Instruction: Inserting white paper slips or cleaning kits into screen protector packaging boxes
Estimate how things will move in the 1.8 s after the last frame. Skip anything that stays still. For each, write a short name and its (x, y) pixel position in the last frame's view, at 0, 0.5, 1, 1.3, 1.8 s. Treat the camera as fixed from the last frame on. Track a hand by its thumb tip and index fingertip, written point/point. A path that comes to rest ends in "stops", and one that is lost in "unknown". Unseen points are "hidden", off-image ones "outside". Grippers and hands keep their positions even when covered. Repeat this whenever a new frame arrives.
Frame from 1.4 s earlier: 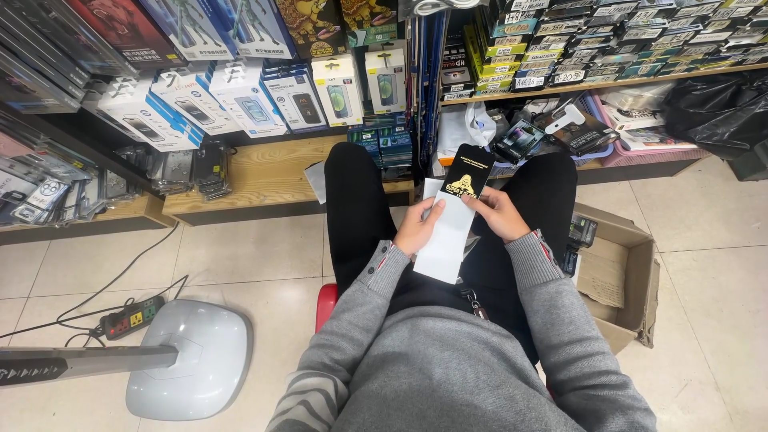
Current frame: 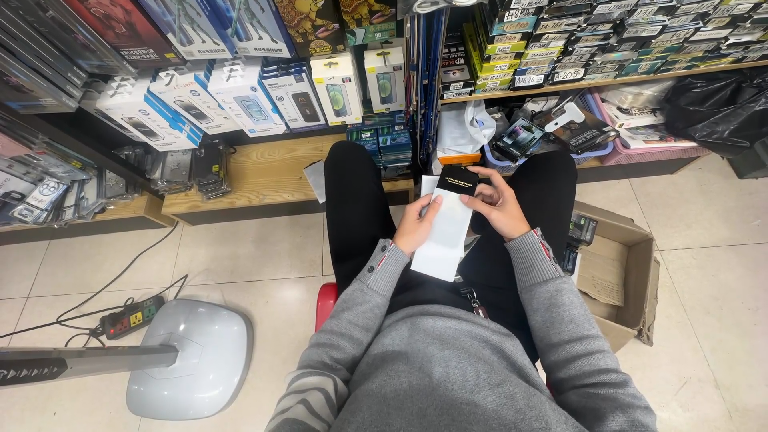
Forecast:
white paper sleeve: (444, 235) (443, 235) (443, 235) (444, 235) (462, 227)
stack of white paper sleeves: (428, 188) (429, 188) (431, 185) (432, 185) (432, 221)
left hand: (444, 199)/(450, 195) (445, 198)/(448, 195) (444, 198)/(448, 195) (447, 200)/(450, 197) (457, 210)/(458, 206)
right hand: (464, 201)/(471, 168) (462, 200)/(462, 182) (459, 200)/(457, 194) (462, 199)/(461, 187) (465, 192)/(463, 183)

